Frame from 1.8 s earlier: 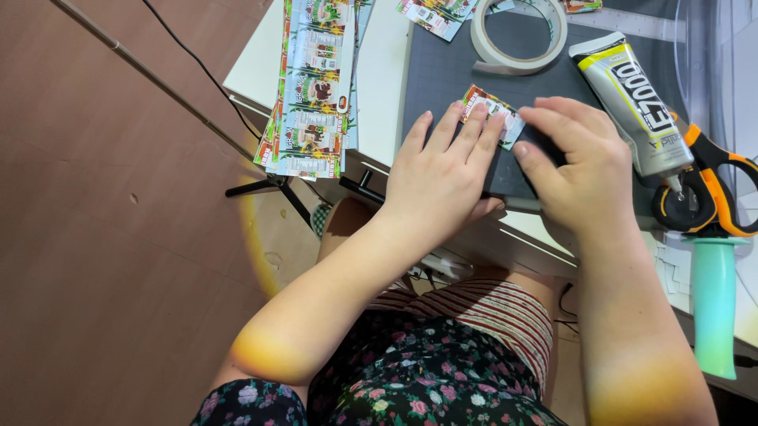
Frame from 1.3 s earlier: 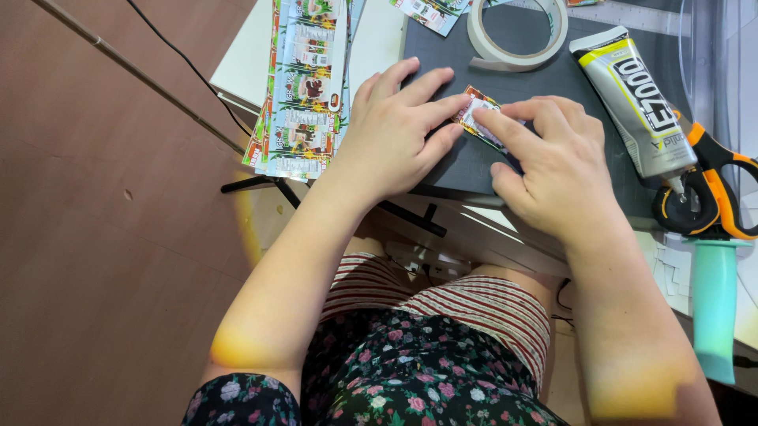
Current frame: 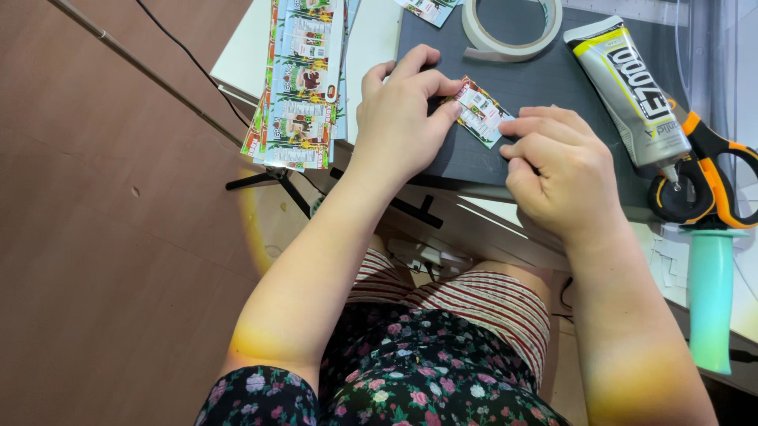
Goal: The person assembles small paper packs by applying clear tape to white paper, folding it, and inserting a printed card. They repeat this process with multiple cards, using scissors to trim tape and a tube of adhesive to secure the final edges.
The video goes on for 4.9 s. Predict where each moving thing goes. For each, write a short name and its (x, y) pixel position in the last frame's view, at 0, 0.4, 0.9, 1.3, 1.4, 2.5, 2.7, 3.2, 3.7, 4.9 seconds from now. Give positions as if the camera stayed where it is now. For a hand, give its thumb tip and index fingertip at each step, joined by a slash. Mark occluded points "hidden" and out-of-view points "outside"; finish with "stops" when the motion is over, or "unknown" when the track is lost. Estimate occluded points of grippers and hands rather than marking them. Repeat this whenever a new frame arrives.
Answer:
printed card with white back: (481, 112) (480, 112) (484, 129) (514, 97) (514, 99) (537, 128) (528, 131) (508, 142) stops
roll of tape: (512, 19) (512, 19) (512, 19) (512, 19) (512, 19) (512, 19) (512, 19) (513, 15) outside (696, 127)
left hand: (456, 105)/(460, 94) (423, 88)/(457, 89) (476, 151)/(491, 101) (509, 110)/(497, 91) (510, 111)/(496, 89) (483, 136)/(511, 116) (480, 137)/(500, 122) (504, 76)/(508, 59) (526, 16)/(532, 14) (446, 153)/(490, 123)
right hand: (527, 155)/(506, 158) (507, 163)/(501, 152) (490, 143)/(504, 113) (529, 127)/(543, 89) (518, 133)/(539, 90) (573, 116)/(597, 74) (560, 119)/(586, 79) (531, 132)/(553, 91) (571, 116)/(581, 91) (591, 117)/(618, 116)

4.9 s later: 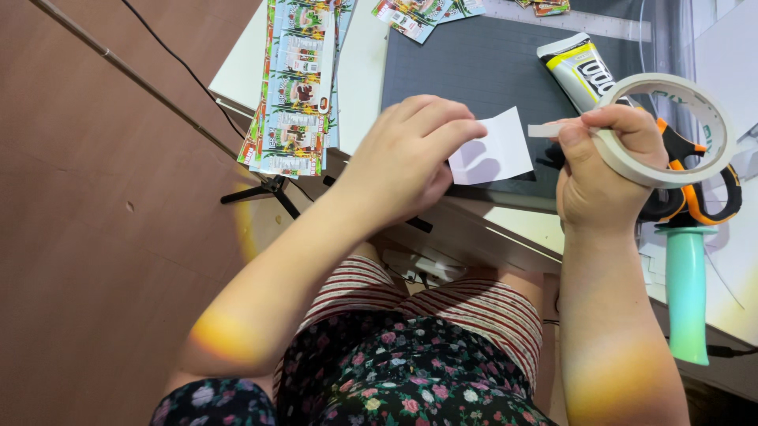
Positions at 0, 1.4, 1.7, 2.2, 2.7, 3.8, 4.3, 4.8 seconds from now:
printed card with white back: (489, 148) (475, 163) (474, 166) (476, 165) (479, 159) (481, 160) (484, 161) (473, 162)
roll of tape: (663, 130) (562, 102) (557, 97) (555, 98) (565, 102) (557, 89) (566, 93) (529, 87)
left hand: (435, 157)/(474, 128) (453, 171)/(451, 177) (452, 170)/(450, 175) (450, 173)/(456, 177) (453, 173)/(457, 174) (456, 171)/(456, 173) (455, 171)/(461, 154) (455, 205)/(449, 172)
right hand: (567, 123)/(592, 121) (484, 129)/(492, 120) (483, 127)/(492, 118) (481, 130)/(489, 121) (490, 122)/(502, 101) (487, 118)/(504, 95) (486, 122)/(501, 94) (487, 125)/(503, 73)

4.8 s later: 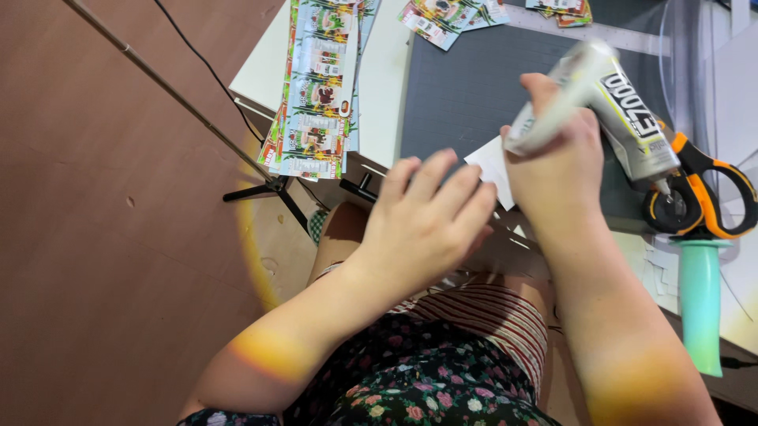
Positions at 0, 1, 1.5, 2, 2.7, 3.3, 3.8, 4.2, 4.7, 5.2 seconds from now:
printed card with white back: (494, 169) (511, 162) (549, 122) (543, 113) (496, 169) stops
roll of tape: (559, 99) (457, 92) (457, 92) (457, 92) (457, 92) (445, 95) (439, 98) (438, 107) (441, 106) (473, 65)
orange and black scissors: (687, 169) (690, 167) (707, 171) outside (543, 273) (523, 253) (536, 247) (545, 244) (616, 259) (723, 196)
left hand: (480, 213)/(479, 181) (475, 182)/(475, 190) (486, 178)/(482, 164) (566, 174)/(575, 142) (481, 194)/(456, 184) (476, 189)/(459, 173) (477, 192)/(461, 173) (477, 190)/(461, 175) (485, 193)/(465, 173) (472, 96)/(495, 103)
right hand: (510, 134)/(530, 83) (712, 189)/(712, 155) (706, 205)/(726, 160) outside (573, 329)/(502, 275) (552, 289)/(488, 265) (583, 276)/(506, 265) (603, 266)/(523, 268) (643, 305)/(566, 262) (721, 245)/(747, 192)

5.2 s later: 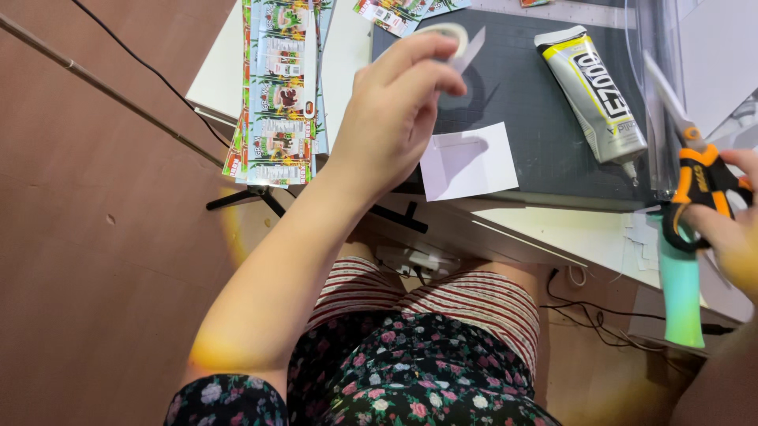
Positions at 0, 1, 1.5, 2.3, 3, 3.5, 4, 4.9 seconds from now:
printed card with white back: (468, 161) (486, 162) (437, 302) hidden hidden hidden hidden hidden
roll of tape: (436, 50) (444, 30) (444, 30) (444, 30) (444, 30) (449, 31) (495, 17) outside
orange and black scissors: (699, 163) (658, 111) (655, 95) (665, 112) stops
small stack of printed cards: (394, 12) (394, 12) (394, 12) (394, 12) (394, 12) (394, 12) outside outside
left hand: (436, 83)/(458, 89) (450, 149)/(457, 142) (469, 239)/(489, 175) (418, 301)/(413, 295) (378, 186)/(395, 165) (414, 78)/(428, 45) (480, 42)/(480, 34) outside
right hand: (699, 213)/(722, 157) (688, 160)/(673, 109) (604, 148)/(628, 116) (567, 191)/(573, 196) (489, 129)/(501, 91) (488, 133)/(498, 95) (484, 134)/(497, 104) (491, 131)/(501, 105)

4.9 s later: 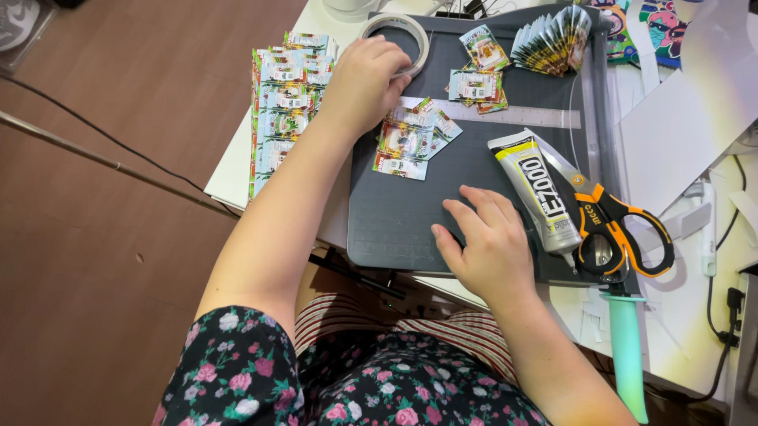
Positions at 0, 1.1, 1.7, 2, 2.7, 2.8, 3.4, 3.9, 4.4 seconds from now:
roll of tape: (394, 46) (380, 80) (380, 80) (380, 80) (380, 80) hidden hidden hidden hidden
printed card with white back: (434, 124) (410, 153) (470, 196) (451, 209) (455, 220) stops
left hand: (408, 79)/(405, 76) (383, 167)/(376, 152) (462, 242)/(463, 206) (422, 202)/(429, 173) (445, 228)/(451, 201) (447, 229)/(451, 201) (442, 224)/(450, 207) stops
right hand: (439, 225)/(448, 202) (445, 229)/(449, 212) (482, 218)/(488, 206) (476, 216)/(489, 192) (456, 237)/(481, 198) (458, 232)/(486, 193) (472, 223)/(487, 208) (468, 230)/(487, 211) (474, 221)/(487, 213)

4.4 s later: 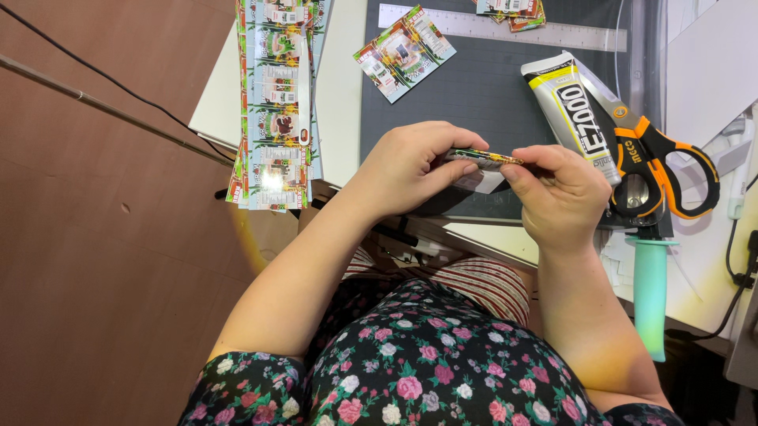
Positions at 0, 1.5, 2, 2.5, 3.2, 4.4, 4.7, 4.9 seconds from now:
left hand: (475, 163)/(481, 146) (473, 165)/(482, 148) (475, 165)/(484, 151) (471, 164)/(478, 133) (475, 162)/(477, 148) (474, 160)/(483, 146) (468, 152)/(479, 128) (471, 154)/(481, 129)
right hand: (505, 162)/(520, 152) (508, 162)/(521, 155) (508, 162)/(518, 161) (489, 158)/(501, 143) (492, 162)/(506, 153) (495, 158)/(508, 155) (497, 161)/(512, 153) (512, 154)/(509, 158)

